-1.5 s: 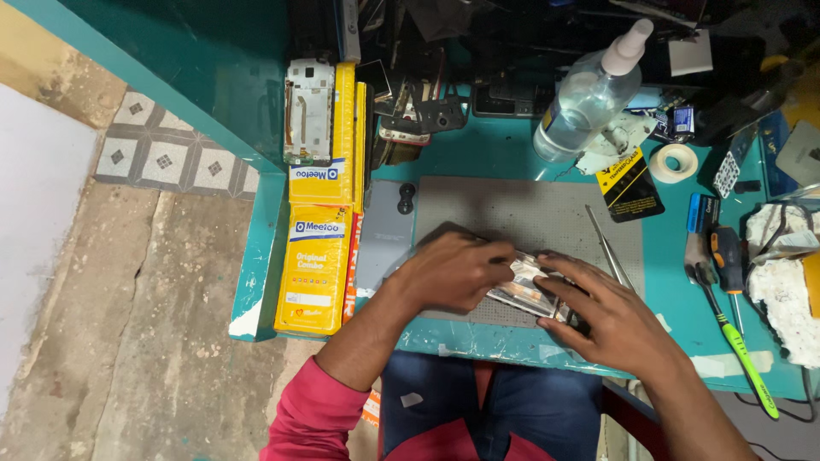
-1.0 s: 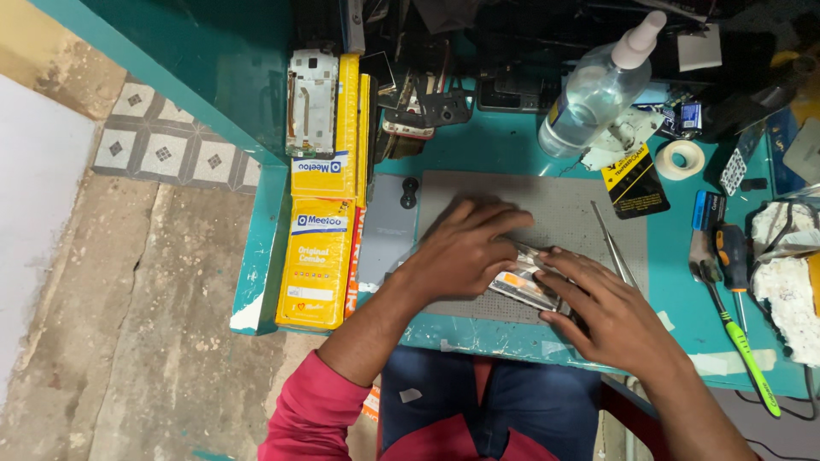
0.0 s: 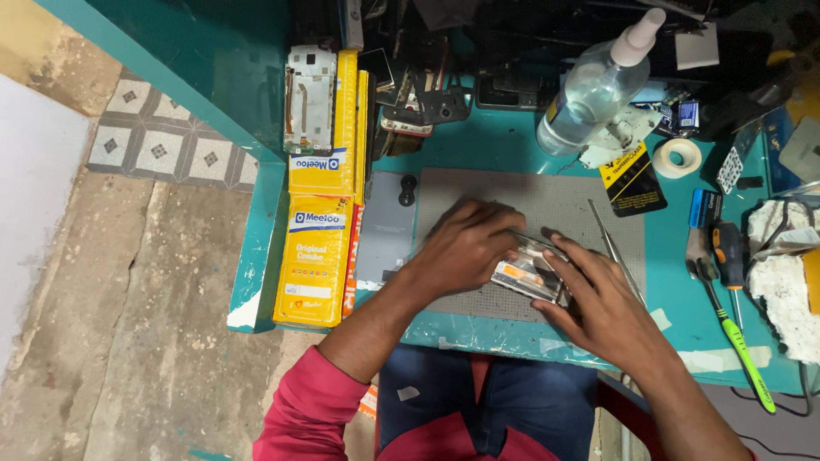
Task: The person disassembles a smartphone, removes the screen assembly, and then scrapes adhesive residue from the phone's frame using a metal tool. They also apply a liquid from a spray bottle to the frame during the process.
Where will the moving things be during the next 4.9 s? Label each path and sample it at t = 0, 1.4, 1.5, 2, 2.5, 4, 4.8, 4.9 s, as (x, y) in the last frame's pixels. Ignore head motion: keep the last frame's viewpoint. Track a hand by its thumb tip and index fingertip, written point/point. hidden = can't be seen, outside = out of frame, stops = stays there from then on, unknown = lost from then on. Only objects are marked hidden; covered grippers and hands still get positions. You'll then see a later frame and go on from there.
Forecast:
smartphone mid-frame: (525, 266) (509, 265) (508, 267) (502, 269) (506, 272) (525, 284) stops
left hand: (515, 258)/(511, 249) (502, 254)/(498, 235) (501, 258)/(496, 238) (496, 255)/(494, 240) (494, 259)/(495, 246) (504, 302)/(504, 294) (500, 291)/(504, 284) (501, 290)/(506, 283)
right hand: (537, 310)/(548, 253) (469, 294)/(506, 294) (467, 290)/(502, 296) (504, 289)/(515, 295) (548, 303)/(558, 310) (518, 325)/(528, 327) stops

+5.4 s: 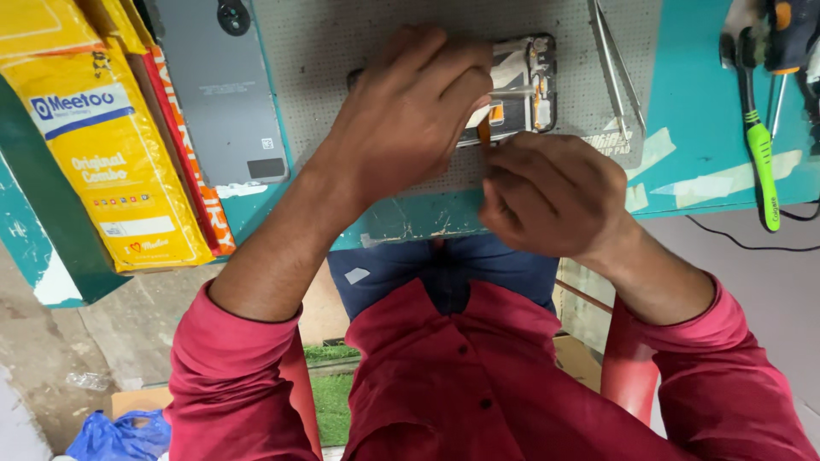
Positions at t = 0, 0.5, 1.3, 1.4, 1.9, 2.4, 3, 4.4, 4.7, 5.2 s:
smartphone mid-frame: (500, 87) (496, 94) (495, 97) (494, 102) (493, 114) (509, 79) (457, 26) (430, 6) (427, 0) (439, 13)
metal tweezers: (615, 67) (615, 67) (615, 67) (615, 67) (615, 67) (615, 67) (615, 67) (651, 146) (589, 179) (561, 180)
left hand: (459, 102)/(471, 95) (458, 105)/(466, 96) (458, 111)/(469, 97) (458, 113)/(465, 100) (458, 129)/(466, 109) (478, 85)/(455, 2) (493, 104)/outside (462, 34)/outside (462, 29)/outside (469, 89)/outside
right hand: (493, 171)/(501, 173) (569, 130)/(580, 140) (596, 110)/(585, 102) (568, 123)/(575, 85) (504, 177)/(594, 35) (523, 155)/(731, 17) (483, 162)/(602, 75) (604, 117)/(600, 83) (554, 134)/(553, 109) (513, 129)/(514, 116)

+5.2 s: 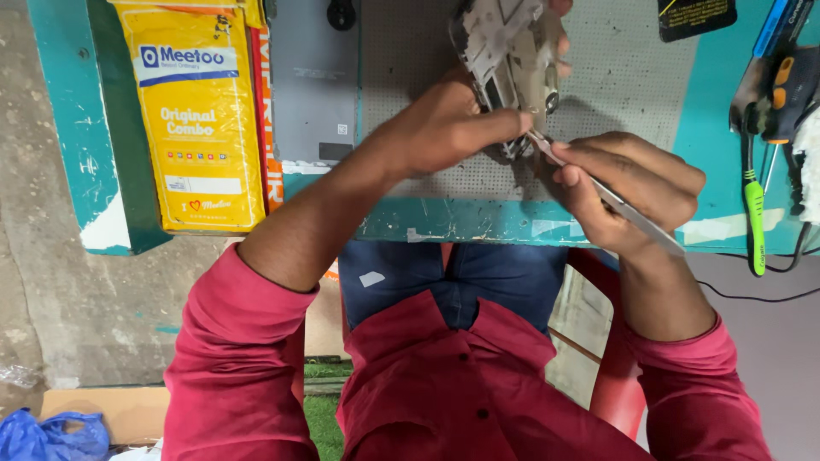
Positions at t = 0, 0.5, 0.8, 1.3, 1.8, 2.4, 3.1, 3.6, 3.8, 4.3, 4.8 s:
smartphone mid-frame: (510, 61) (492, 74) (488, 77) (487, 79) (499, 80) (519, 49) (535, 62) (594, 65) (607, 48) (697, 40) (733, 34)
phone screen assembly with orange flex cable: hidden hidden hidden hidden hidden (507, 85) (508, 80) (510, 55) (500, 51) (503, 70) (513, 85)
metal tweezers: (605, 195) (615, 190) (615, 187) (621, 188) (657, 177) (652, 63) (652, 63) (652, 63) hidden hidden hidden
left hand: (523, 122)/(556, 54) (501, 159)/(528, 80) (494, 159)/(521, 64) (500, 160)/(523, 68) (514, 164)/(530, 74) (551, 98)/(534, 66) (558, 120)/(551, 76) (540, 120)/(540, 60) (527, 126)/(523, 31) (503, 210)/(574, 12) (473, 227)/(584, 36)
right hand: (564, 154)/(565, 144) (564, 154)/(560, 144) (564, 151)/(557, 145) (564, 155)/(555, 147) (619, 148)/(606, 138) (632, 129)/(662, 68) (569, 166)/(623, 105) (609, 136)/(638, 114) (622, 128)/(655, 105) (685, 134)/(709, 108) (695, 139)/(726, 108)

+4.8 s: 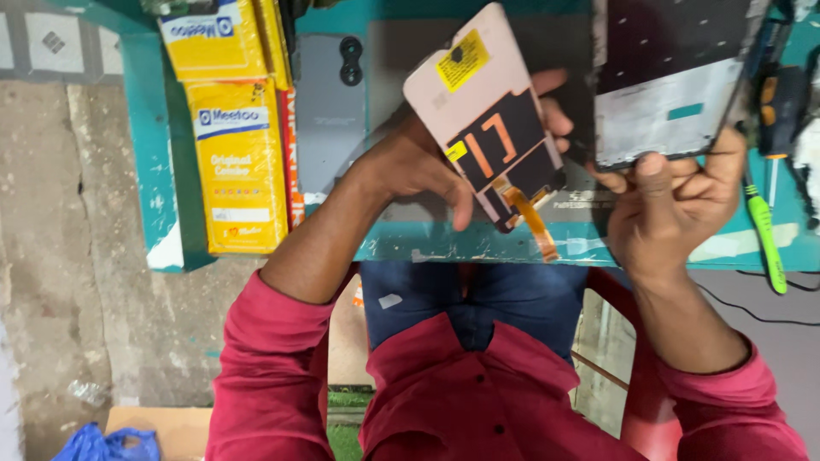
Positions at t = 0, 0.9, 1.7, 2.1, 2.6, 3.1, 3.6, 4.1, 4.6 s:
smartphone mid-frame: (669, 70) (632, 70) (608, 76) (602, 81) (621, 75) (609, 83) (606, 82) (604, 88) (606, 95)
phone screen assembly with orange flex cable: (484, 118) (467, 26) (428, 47) (427, 56) (420, 58) (400, 54) (434, 54) (430, 46) (249, 72)
left hand: (459, 230)/(540, 80) (432, 45)/(497, 24) (417, 39)/(409, 40) (408, 46)/(390, 32) (379, 37)/(380, 15) (527, 172)/(475, 18) (446, 84)/(404, 26) (428, 66)/(407, 14) (205, 17)/(185, 26)
right hand: (654, 155)/(680, 129) (640, 156)/(660, 114) (641, 151)/(649, 93) (627, 165)/(636, 124) (629, 156)/(634, 128) (605, 176)/(596, 144) (595, 176)/(593, 126) (590, 181)/(590, 138) (590, 179)/(592, 138)

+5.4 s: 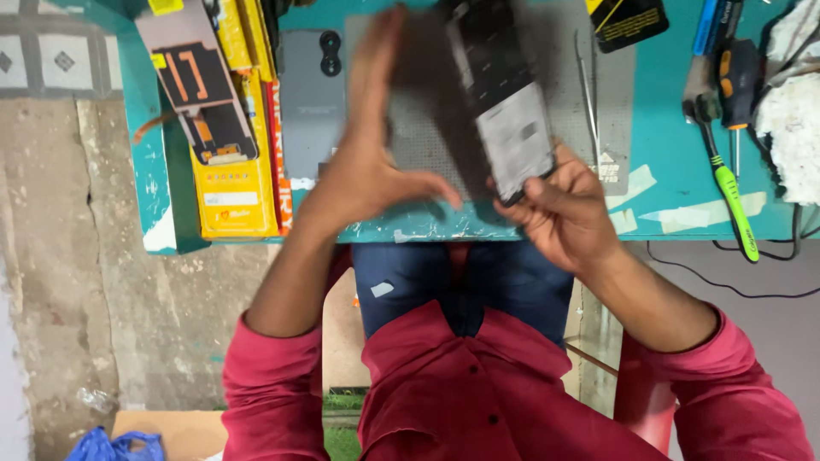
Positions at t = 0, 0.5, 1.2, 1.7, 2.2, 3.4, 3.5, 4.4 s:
smartphone mid-frame: (500, 92) (470, 111) (479, 128) (471, 130) (453, 128) stops
metal tweezers: (588, 96) (588, 96) (588, 96) (588, 96) (588, 96) (600, 168) (572, 195) (542, 206)
left hand: (461, 200)/(382, 30) (475, 231)/(396, 13) (494, 229)/(447, 51) (485, 229)/(459, 61) (462, 223)/(456, 72) (463, 207)/(434, 73) stops
right hand: (531, 178)/(520, 135) (507, 186)/(476, 159) (512, 181)/(472, 201) (499, 183)/(455, 196) (570, 133)/(602, 112) (556, 181)/(564, 154) (535, 207)/(543, 182) (515, 217)/(520, 199)

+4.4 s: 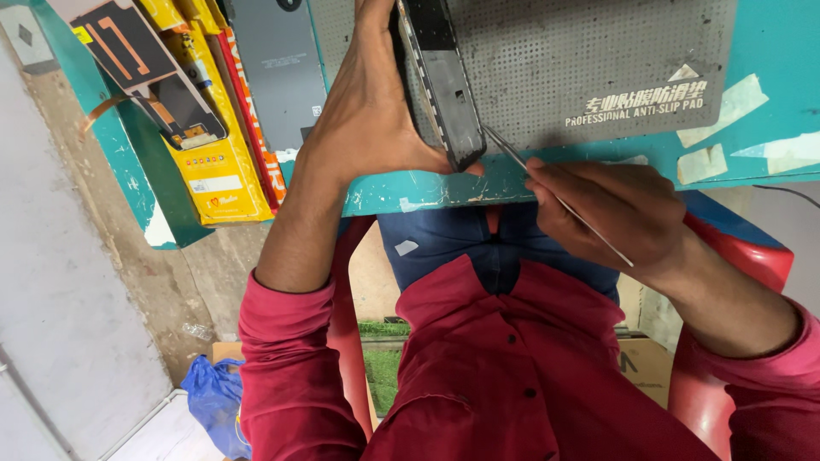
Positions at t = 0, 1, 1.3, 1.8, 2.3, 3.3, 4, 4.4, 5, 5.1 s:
smartphone mid-frame: (442, 67) (436, 63) (436, 59) (433, 57) (430, 56) stops
metal tweezers: (559, 196) (529, 191) (501, 52) (506, 34) (523, 100) (522, 16) (502, 10) (509, 14) outside outside
right hand: (537, 182)/(539, 165) (516, 171)/(510, 140) (475, 34)/(470, 16) (476, 23)/outside (484, 78)/(477, 36) (490, 5)/outside (475, 4)/outside (481, 0)/outside outside outside

